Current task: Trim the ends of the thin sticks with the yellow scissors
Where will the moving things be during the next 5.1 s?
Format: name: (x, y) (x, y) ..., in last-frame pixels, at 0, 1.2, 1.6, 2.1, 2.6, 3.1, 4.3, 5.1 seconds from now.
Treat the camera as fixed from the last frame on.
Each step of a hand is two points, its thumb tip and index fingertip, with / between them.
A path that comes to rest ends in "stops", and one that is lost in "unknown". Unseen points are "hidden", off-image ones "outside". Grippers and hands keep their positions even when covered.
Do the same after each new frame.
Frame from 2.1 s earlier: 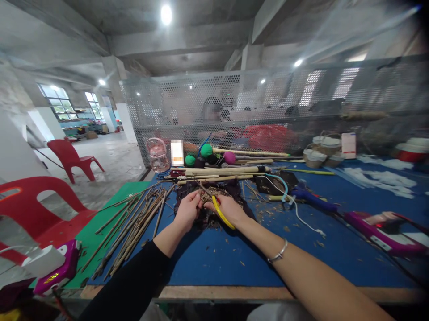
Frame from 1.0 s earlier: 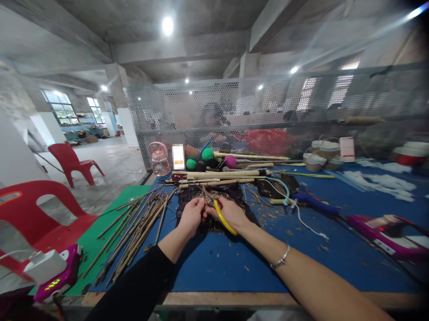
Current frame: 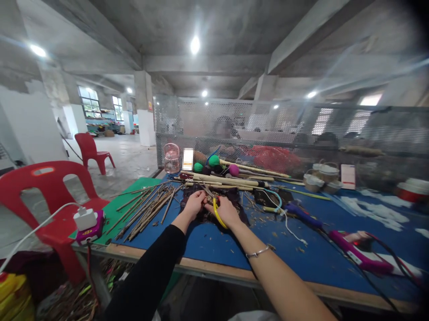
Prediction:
yellow-handled scissors: (215, 205) (215, 203) (215, 204) (215, 206) (216, 206) (215, 206) (216, 206) (234, 199)
left hand: (207, 191)/(205, 198) (210, 191)/(209, 195) (210, 190)/(208, 197) (206, 193)/(205, 200) (207, 193)/(205, 200) (207, 194)/(206, 197) (205, 193)/(206, 195) (185, 200)/(186, 201)
right hand: (207, 207)/(216, 202) (206, 204)/(215, 199) (208, 203)/(217, 202) (207, 205)/(215, 208) (207, 207)/(216, 203) (206, 208)/(215, 203) (209, 206)/(218, 204) (228, 193)/(234, 200)

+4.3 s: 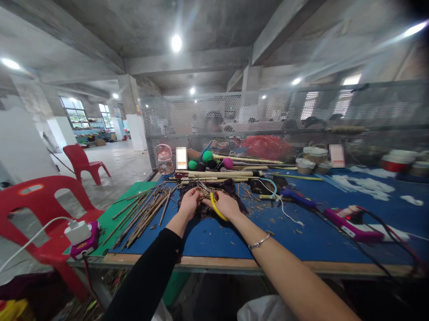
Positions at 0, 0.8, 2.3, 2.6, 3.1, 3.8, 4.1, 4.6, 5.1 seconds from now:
yellow-handled scissors: (213, 201) (231, 191) (215, 199) stops
left hand: (201, 189)/(201, 191) (182, 199)/(183, 200) (204, 189)/(205, 189) (204, 189)/(206, 188) (206, 191)/(208, 192) (203, 189)/(203, 192) (203, 189)/(201, 191) (204, 191)/(200, 190) (207, 192)/(206, 198)
right hand: (206, 201)/(216, 199) (223, 186)/(231, 192) (206, 201)/(214, 193) (205, 201)/(215, 195) (205, 202)/(214, 198) (206, 201)/(216, 201) (204, 203)/(215, 199) (206, 201)/(215, 204) (206, 202)/(216, 198)

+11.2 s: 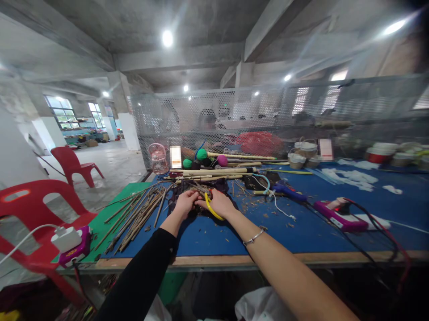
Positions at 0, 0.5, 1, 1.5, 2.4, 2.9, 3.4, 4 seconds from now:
yellow-handled scissors: (208, 200) (208, 200) (208, 200) (209, 201) (208, 202) (212, 194) (220, 191) (222, 191)
left hand: (201, 192)/(200, 195) (197, 193)/(197, 196) (199, 192)/(199, 193) (199, 193)/(197, 197) (197, 195)/(197, 198) (200, 198)/(196, 195) (158, 212)/(159, 206) (154, 201)/(149, 203)
right hand: (200, 203)/(209, 196) (200, 203)/(212, 201) (200, 201)/(210, 200) (201, 202)/(211, 202) (200, 205)/(210, 203) (203, 194)/(214, 197) (213, 195)/(221, 199) (214, 193)/(223, 198)

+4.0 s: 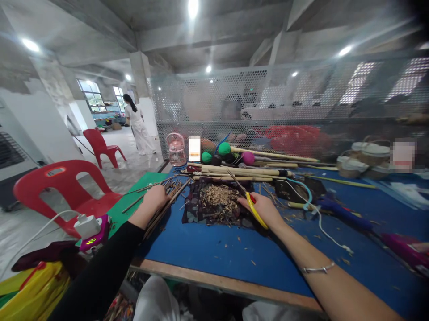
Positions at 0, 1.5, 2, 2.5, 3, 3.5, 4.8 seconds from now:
yellow-handled scissors: (249, 198) (246, 198) (246, 200) (246, 200) (249, 196) (268, 186) (259, 189)
bunch of long thin sticks: hidden hidden hidden hidden (184, 217) (225, 232) (210, 228)
left hand: (169, 197)/(164, 199) (175, 181)/(174, 184) (176, 192)/(172, 191) unknown
right hand: (238, 199)/(248, 205) (238, 200)/(246, 206) (238, 202)/(246, 207) (237, 202)/(245, 207) (239, 197)/(247, 203) (252, 183)/(252, 185) (241, 197)/(246, 193)

